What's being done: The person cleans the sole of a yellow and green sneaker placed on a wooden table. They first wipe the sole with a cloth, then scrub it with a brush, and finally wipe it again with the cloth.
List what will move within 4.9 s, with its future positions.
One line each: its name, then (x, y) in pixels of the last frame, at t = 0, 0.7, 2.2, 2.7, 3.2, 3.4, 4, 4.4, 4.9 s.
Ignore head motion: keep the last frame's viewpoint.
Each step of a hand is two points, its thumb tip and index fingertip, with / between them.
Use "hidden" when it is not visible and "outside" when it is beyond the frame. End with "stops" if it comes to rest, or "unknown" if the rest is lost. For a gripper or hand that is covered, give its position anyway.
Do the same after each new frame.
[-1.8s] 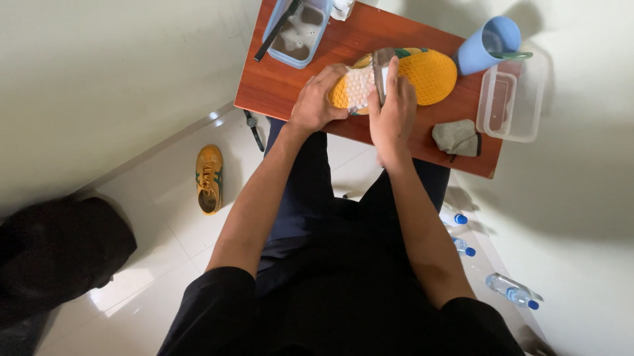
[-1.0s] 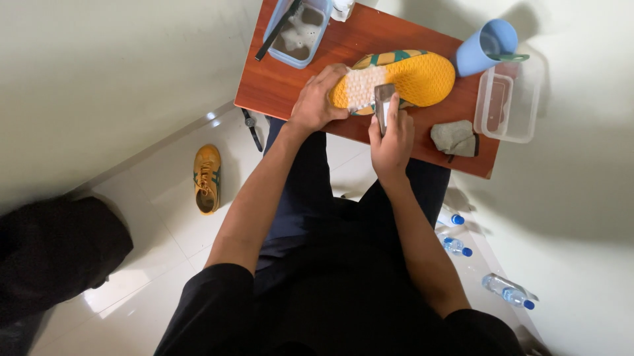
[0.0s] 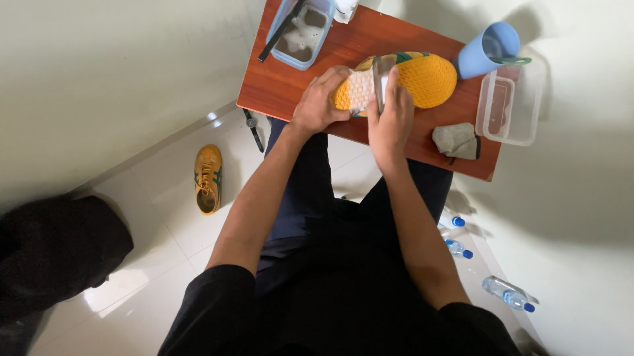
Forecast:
wooden scrub brush: (382, 84) (371, 107) (363, 87) (365, 95) (373, 95) (378, 98) (369, 107) (377, 104) (373, 109)
right hand: (373, 98)/(394, 69) (362, 119)/(382, 92) (354, 101)/(373, 70) (358, 109)/(374, 80) (364, 108)/(385, 79) (368, 110)/(390, 85) (362, 120)/(380, 94) (368, 119)/(395, 96) (356, 122)/(381, 107)

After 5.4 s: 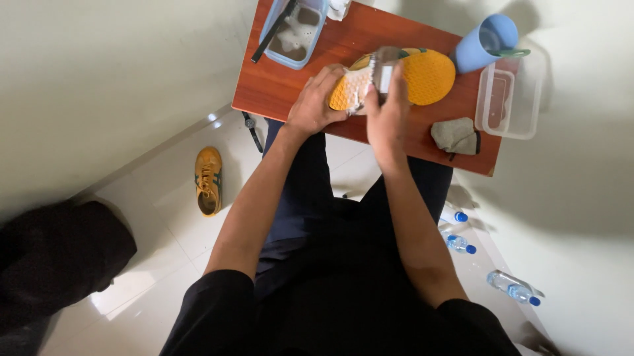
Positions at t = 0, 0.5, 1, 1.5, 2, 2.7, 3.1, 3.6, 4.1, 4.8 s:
wooden scrub brush: (385, 75) (386, 82) (372, 90) (354, 101) (365, 97) (372, 86) (386, 83) (376, 86) (358, 93) (388, 88)
right hand: (373, 89)/(399, 61) (375, 97)/(400, 68) (362, 105)/(382, 77) (348, 117)/(365, 90) (359, 111)/(376, 84) (364, 98)/(384, 70) (375, 93)/(396, 69) (364, 94)/(386, 70) (348, 105)/(365, 82) (376, 96)/(397, 74)

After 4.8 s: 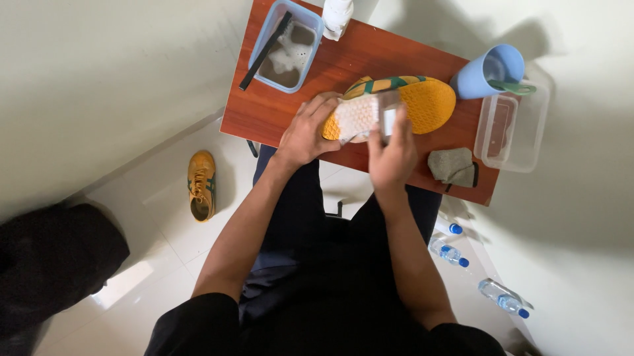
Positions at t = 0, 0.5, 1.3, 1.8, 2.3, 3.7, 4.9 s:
wooden scrub brush: (389, 118) (390, 121) (367, 124) (359, 134) (359, 146) (379, 137) (381, 131)
right hand: (377, 124)/(400, 103) (375, 129)/(401, 109) (353, 133)/(378, 114) (347, 144)/(370, 120) (348, 156)/(371, 133) (367, 146)/(392, 123) (369, 140)/(396, 117)

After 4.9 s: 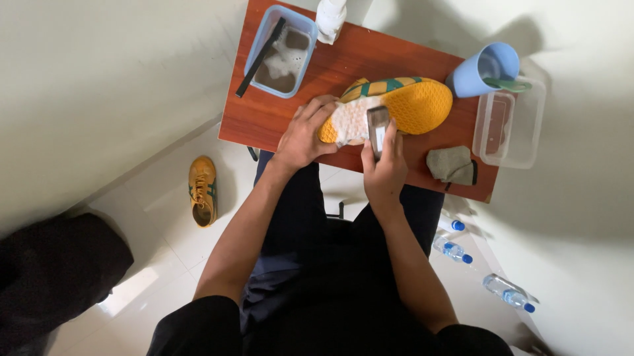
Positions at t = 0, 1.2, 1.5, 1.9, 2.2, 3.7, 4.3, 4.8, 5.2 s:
wooden scrub brush: (378, 133) (345, 129) (387, 125) (351, 131) (396, 135) (359, 125) (351, 127) (357, 124) (380, 119)
right hand: (367, 141)/(392, 117) (334, 142)/(353, 119) (373, 133)/(395, 110) (341, 144)/(360, 120) (378, 143)/(408, 126) (349, 130)/(369, 108) (341, 135)/(359, 112) (347, 132)/(364, 110) (370, 124)/(392, 102)

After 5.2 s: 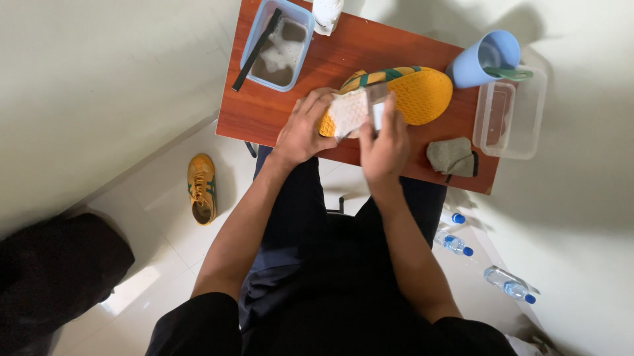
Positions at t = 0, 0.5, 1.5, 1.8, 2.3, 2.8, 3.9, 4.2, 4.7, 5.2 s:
wooden scrub brush: (377, 111) (386, 109) (377, 121) (380, 120) (340, 80) (292, 45) stops
grey cloth with black trim: (452, 157) (452, 157) (452, 157) (452, 157) (452, 157) (452, 157) (452, 157) (462, 153) (465, 170) (434, 193)
left hand: (340, 143)/(337, 98) (339, 142)/(336, 97) (346, 141)/(334, 100) (351, 139)/(334, 104) (335, 121)/(305, 76) (284, 88)/(269, 60) (358, 110)/(356, 74) (459, 147)/(464, 132) (460, 165)/(479, 159) (440, 183)/(446, 164)
right hand: (367, 117)/(389, 94) (374, 116)/(395, 93) (376, 124)/(393, 104) (385, 121)/(381, 107) (340, 87)/(364, 50) (285, 47)/outside (383, 80)/(394, 55) (484, 149)/(492, 143) (472, 169)/(467, 166) (452, 175)/(456, 170)

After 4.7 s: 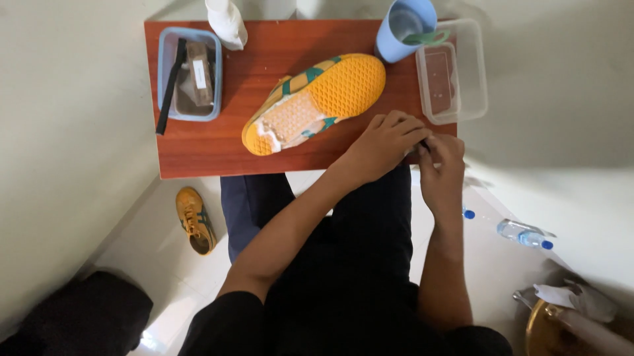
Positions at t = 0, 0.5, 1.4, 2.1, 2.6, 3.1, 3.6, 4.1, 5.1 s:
grey cloth with black trim: (423, 146) (388, 183) (286, 130) (307, 115) (307, 117) (319, 111) (313, 117) (319, 114) (311, 115)
left hand: (410, 146)/(424, 136) (374, 180)/(374, 160) (233, 127)/(221, 108) (289, 159)/(277, 112) (290, 156)/(266, 113) (289, 146)/(265, 117) (293, 157)/(264, 116) (288, 153)/(260, 115) (286, 163)/(267, 108)
right hand: (423, 147)/(418, 145) (395, 164)/(398, 157) (295, 80)/(286, 59) (286, 148)/(306, 84) (273, 158)/(294, 88) (253, 196)/(253, 130) (294, 128)/(313, 80) (258, 162)/(271, 120) (328, 141)/(324, 122)

